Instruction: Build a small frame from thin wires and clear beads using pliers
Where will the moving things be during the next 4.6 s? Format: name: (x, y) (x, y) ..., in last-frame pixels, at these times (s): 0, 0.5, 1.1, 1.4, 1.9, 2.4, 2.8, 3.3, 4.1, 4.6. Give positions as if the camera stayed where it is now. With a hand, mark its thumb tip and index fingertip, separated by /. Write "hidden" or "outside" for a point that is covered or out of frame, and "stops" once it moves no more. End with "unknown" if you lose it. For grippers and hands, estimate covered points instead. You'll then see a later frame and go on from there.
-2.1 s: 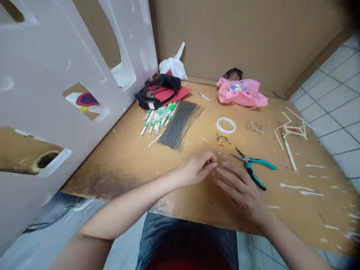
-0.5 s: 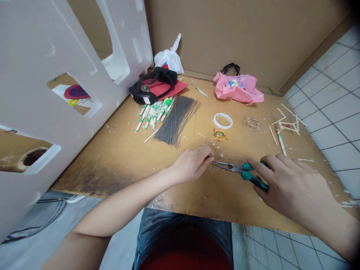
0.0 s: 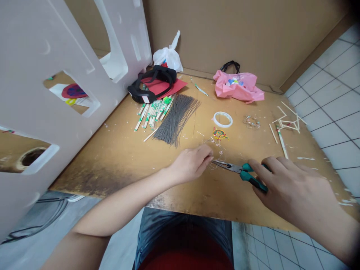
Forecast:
teal-handled needle-nose pliers: (243, 171) (244, 171) (244, 171) (244, 171) (244, 172) (244, 172) (244, 171) (243, 171) (249, 159) (250, 158)
left hand: (210, 158)/(209, 160) (211, 157)/(210, 160) (211, 159)/(210, 162) (212, 158)/(210, 161) (211, 159)/(210, 161) (211, 160)/(210, 162) (211, 159)/(210, 161) (211, 158)/(210, 161) (208, 144)/(203, 146) (206, 144)/(206, 147)
right hand: (255, 177)/(253, 168) (255, 177)/(255, 169) (258, 178)/(255, 166) (257, 177)/(254, 169) (257, 178)/(259, 173) (256, 178)/(259, 174) (256, 178)/(256, 170) (256, 178)/(258, 175) (249, 165)/(253, 157) (220, 160)/(215, 145)

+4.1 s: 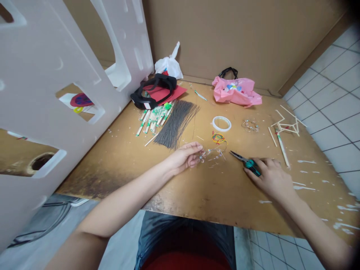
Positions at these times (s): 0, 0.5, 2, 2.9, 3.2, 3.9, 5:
thin wire frame with clear beads: (210, 156) (210, 157) (208, 165) (211, 161) (211, 160) (209, 160) (208, 156)
left hand: (205, 148)/(201, 150) (204, 148)/(204, 151) (209, 154)/(206, 155) (206, 149)/(203, 146) (205, 148)/(203, 144) (202, 156)/(209, 147) (205, 153)/(206, 151)
right hand: (248, 169)/(252, 160) (217, 164)/(213, 149) (214, 167)/(209, 162) (219, 152)/(213, 158) (219, 153)/(216, 158) (219, 153)/(216, 157) (218, 153)/(216, 153)

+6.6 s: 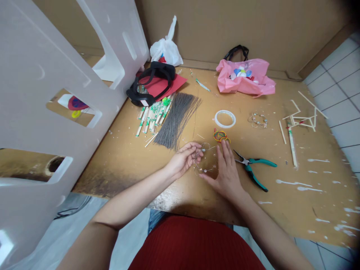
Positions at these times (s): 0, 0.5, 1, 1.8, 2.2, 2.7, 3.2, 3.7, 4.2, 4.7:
thin wire frame with clear beads: (206, 159) (210, 162) (211, 165) (208, 165) (205, 159) (206, 166) (206, 162) (214, 166) (212, 161) (209, 166)
left hand: (198, 148)/(200, 147) (201, 153)/(205, 150) (211, 189)/(209, 141) (215, 184)/(216, 150) (209, 171)/(212, 146) (211, 177)/(211, 153) (208, 169)/(205, 157) (210, 178)/(214, 158) (210, 163)/(209, 155) (208, 158)/(209, 160)
right hand: (202, 174)/(217, 146) (207, 173)/(212, 150) (207, 176)/(212, 153) (203, 175)/(207, 156) (208, 173)/(211, 153) (206, 178)/(208, 155) (209, 178)/(220, 149) (209, 170)/(215, 150) (212, 169)/(214, 152) (215, 165)/(215, 160)

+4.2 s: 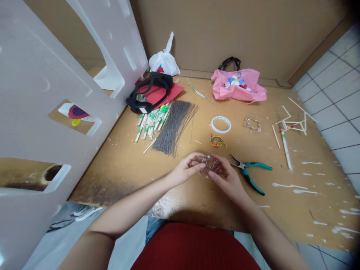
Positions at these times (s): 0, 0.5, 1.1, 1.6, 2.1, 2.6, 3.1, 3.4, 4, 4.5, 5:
left hand: (206, 167)/(206, 160) (205, 162)/(205, 164) (201, 157)/(197, 157) (201, 158)/(200, 156) (208, 172)/(204, 158) (209, 172)/(203, 161) (207, 168)/(200, 162) (203, 168)/(204, 154) (197, 158)/(199, 155) (197, 159)/(206, 150) (208, 179)/(206, 149)
right hand: (209, 173)/(210, 157) (212, 169)/(211, 164) (218, 163)/(216, 159) (210, 172)/(214, 157) (211, 168)/(214, 157) (209, 172)/(211, 160) (210, 170)/(214, 159) (209, 172)/(211, 160) (209, 172)/(210, 162) (211, 170)/(212, 161) (212, 169)/(213, 162)

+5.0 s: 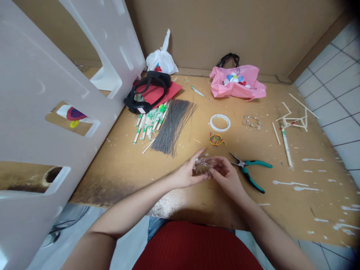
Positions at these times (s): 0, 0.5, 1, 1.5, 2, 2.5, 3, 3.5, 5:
left hand: (207, 178)/(205, 148) (206, 168)/(212, 165) (202, 173)/(207, 152) (200, 173)/(206, 164) (202, 171)/(204, 170) (198, 183)/(200, 185) (198, 183)/(196, 183) (182, 175)/(196, 169) (204, 165)/(203, 162)
right hand: (210, 168)/(212, 161) (208, 171)/(209, 161) (210, 166)/(210, 158) (215, 172)/(204, 164) (208, 171)/(205, 171) (213, 183)/(205, 183) (205, 185)/(206, 180) (220, 180)/(214, 170) (215, 163)/(212, 166)

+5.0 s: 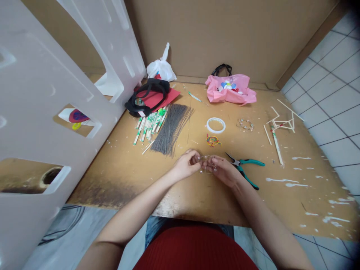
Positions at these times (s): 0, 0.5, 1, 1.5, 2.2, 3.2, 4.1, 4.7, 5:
thin wire frame with clear beads: (204, 164) (205, 164) (202, 158) (202, 157) (204, 155) (208, 156) (206, 158) stops
left hand: (201, 164)/(201, 161) (205, 161)/(207, 161) (199, 154)/(200, 153) (198, 152)/(196, 153) (197, 151)/(198, 153) (199, 153)/(198, 153) (200, 157)/(197, 147) (197, 151)/(197, 150) (197, 151)/(196, 150)
right hand: (211, 160)/(209, 164) (213, 156)/(202, 160) (213, 159)/(208, 154) (215, 157)/(212, 151) (208, 162)/(206, 151) (217, 157)/(212, 149) stops

